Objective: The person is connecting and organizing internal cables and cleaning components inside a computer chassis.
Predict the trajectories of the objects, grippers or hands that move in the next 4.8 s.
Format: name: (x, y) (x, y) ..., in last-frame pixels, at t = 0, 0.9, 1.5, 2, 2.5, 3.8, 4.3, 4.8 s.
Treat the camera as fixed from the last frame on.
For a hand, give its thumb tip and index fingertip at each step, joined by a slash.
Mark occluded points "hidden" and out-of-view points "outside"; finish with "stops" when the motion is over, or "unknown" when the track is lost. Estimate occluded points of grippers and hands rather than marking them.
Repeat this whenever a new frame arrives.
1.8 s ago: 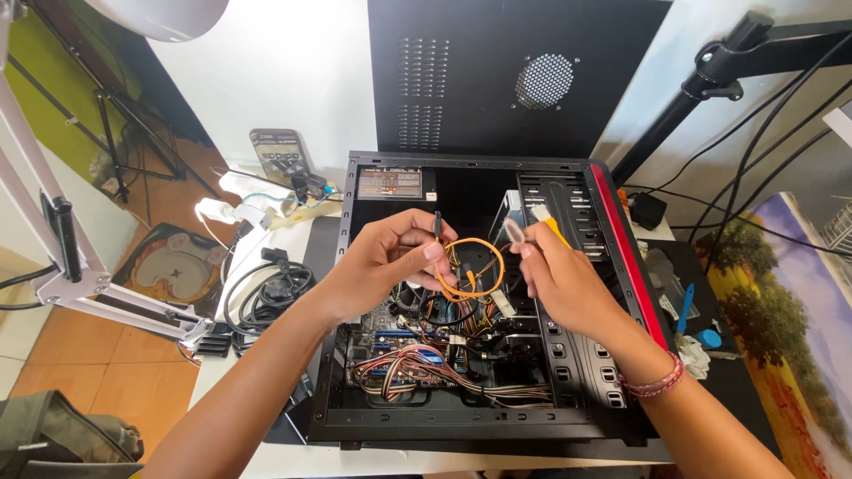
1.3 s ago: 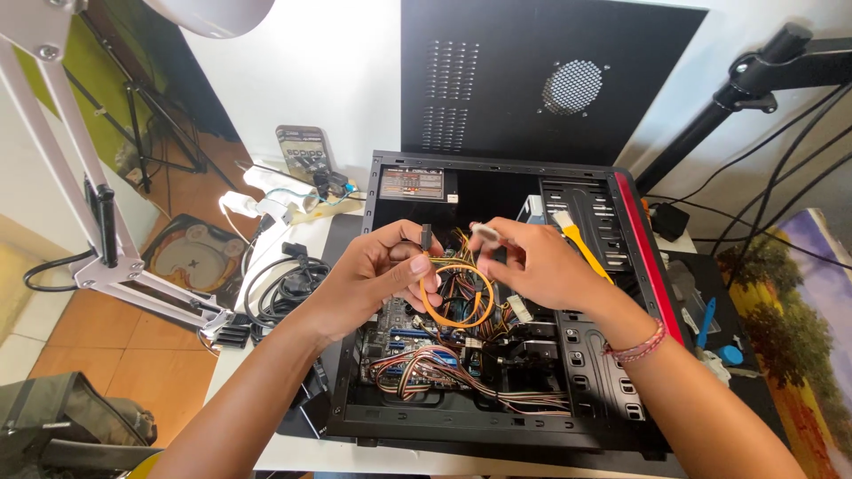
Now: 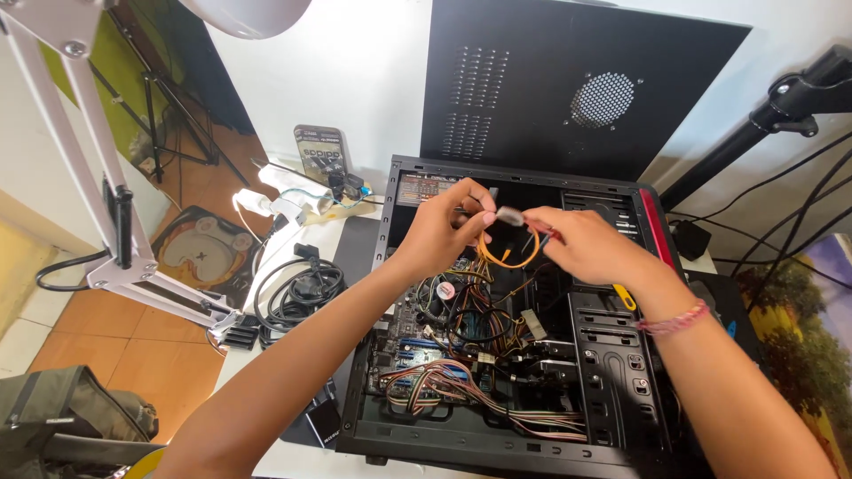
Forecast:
red toothbrush: (549, 232) (536, 249) (526, 269) (529, 266) (534, 267) (539, 259) stops
orange SATA cable: (507, 253) (497, 266) (491, 265) (501, 266) (502, 276) (511, 283) stops
left hand: (492, 215)/(486, 205) (497, 271)/(506, 240) (497, 275)/(506, 246) (493, 281)/(514, 234) (499, 281)/(514, 236) (499, 287)/(514, 242) (492, 288)/(509, 247) (490, 285)/(510, 244)
right hand: (546, 244)/(529, 222) (540, 258)/(534, 241) (534, 278)/(523, 263) (538, 274)/(526, 258) (542, 274)/(530, 258) (544, 267)/(534, 252) stops

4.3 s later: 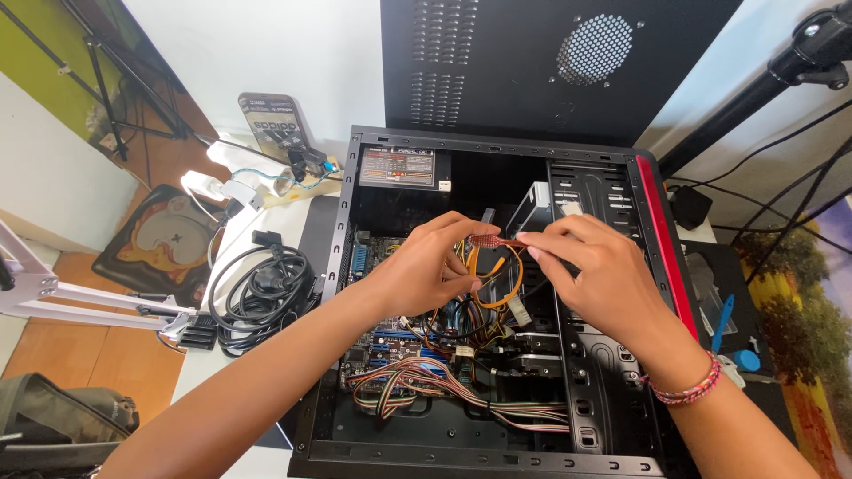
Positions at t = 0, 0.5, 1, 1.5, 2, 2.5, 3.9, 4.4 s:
red toothbrush: (527, 246) (528, 249) (524, 251) (519, 249) (537, 247) (503, 270) (520, 247) (520, 242)
orange SATA cable: (494, 274) (494, 273) (494, 268) (492, 268) (489, 262) (480, 242) (471, 241) (470, 243)
left hand: (476, 281)/(495, 233) (474, 279)/(495, 230) (471, 278)/(497, 232) (467, 276)/(497, 231) (468, 266)/(494, 222) (471, 229)/(477, 197) (460, 262)/(480, 231) (456, 266)/(471, 238)
right hand: (535, 257)/(523, 239) (529, 255)/(518, 241) (526, 258)/(514, 242) (525, 257)/(514, 243) (540, 250)/(533, 238) (501, 281)/(498, 267) (528, 262)/(504, 237) (532, 256)/(508, 232)

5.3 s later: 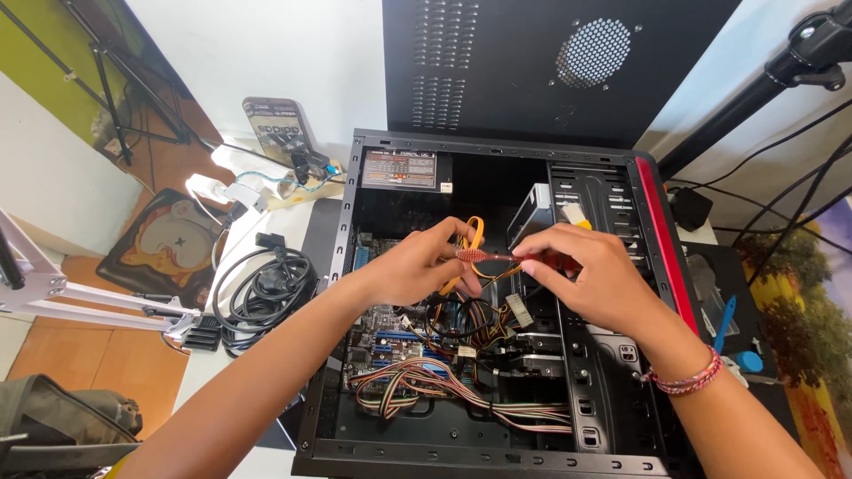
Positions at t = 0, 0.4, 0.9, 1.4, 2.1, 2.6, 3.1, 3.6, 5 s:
red toothbrush: (519, 259) (550, 213) (528, 234) (523, 240) (527, 243) (528, 243) (527, 242) (530, 240) (521, 248)
left hand: (465, 261)/(471, 245) (468, 253)/(471, 232) (471, 252)/(482, 225) (469, 266)/(479, 241) (468, 263)/(484, 235) (470, 266)/(485, 239) (470, 267)/(485, 239) (470, 267)/(486, 235) (469, 250)/(480, 233)
right hand: (526, 267)/(519, 255) (551, 232)/(554, 211) (535, 243)/(528, 228) (528, 249)/(521, 233) (532, 252)/(524, 237) (532, 252)/(522, 239) (533, 252)/(529, 235) (536, 250)/(534, 235) (536, 258)/(518, 239)

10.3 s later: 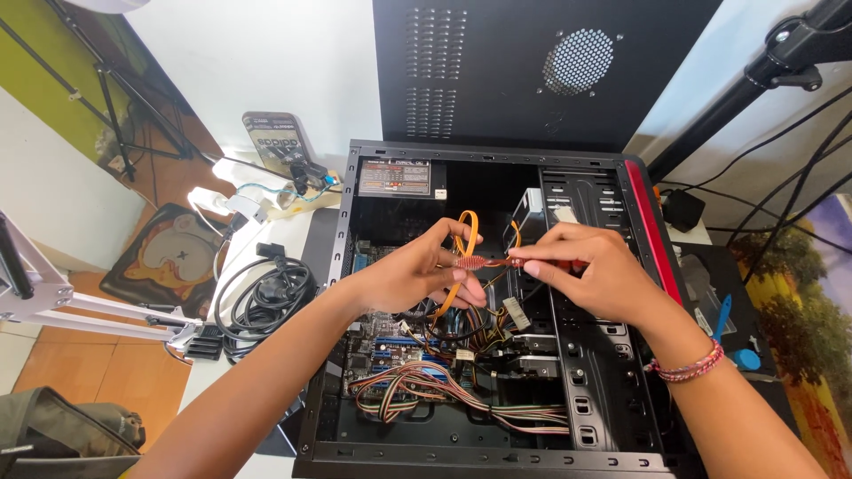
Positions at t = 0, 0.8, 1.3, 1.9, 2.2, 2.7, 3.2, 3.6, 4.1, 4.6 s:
red toothbrush: (518, 262) (527, 240) (529, 236) (518, 254) (516, 266) (516, 266) (517, 264) (523, 244) (518, 258) (515, 267)
right hand: (529, 270)/(515, 255) (539, 252)/(525, 232) (544, 245)/(530, 224) (533, 260)/(515, 242) (529, 273)/(511, 257) (532, 275)/(514, 259) (531, 271)/(513, 255) (536, 252)/(521, 235) (531, 263)/(516, 249) (530, 276)/(513, 260)

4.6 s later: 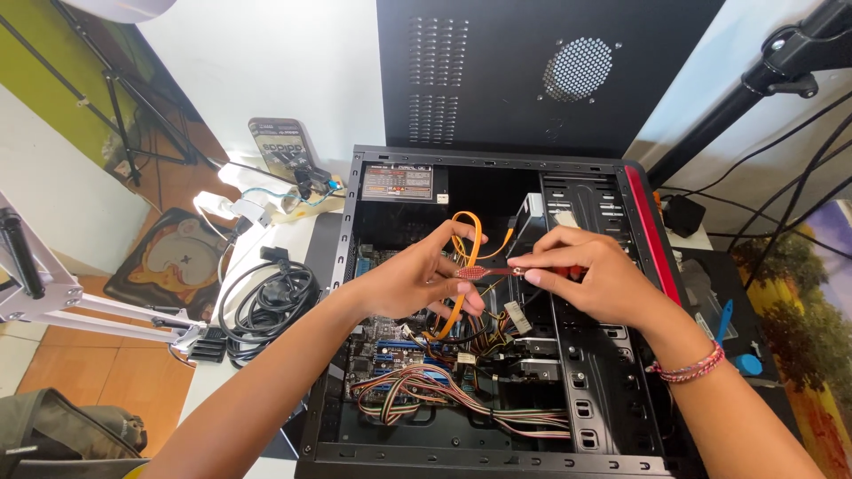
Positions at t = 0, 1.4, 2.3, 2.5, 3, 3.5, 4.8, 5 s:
red toothbrush: (516, 271) (520, 265) (531, 242) (530, 245) (518, 253) (513, 263) (511, 266) (520, 248)
orange SATA cable: (474, 250) (475, 250) (446, 261) (443, 265) (465, 258) stops
left hand: (470, 282)/(479, 248) (470, 283)/(479, 249) (452, 257)/(452, 262) (452, 271)/(442, 255) (468, 284)/(470, 239) (462, 277)/(467, 231) (462, 282)/(469, 237) (461, 283)/(470, 237)
right hand: (531, 280)/(514, 265) (533, 273)/(520, 258) (544, 252)/(533, 232) (545, 253)/(534, 235) (534, 261)/(518, 245) (528, 271)/(513, 255) (527, 273)/(510, 256) (533, 257)/(518, 237)

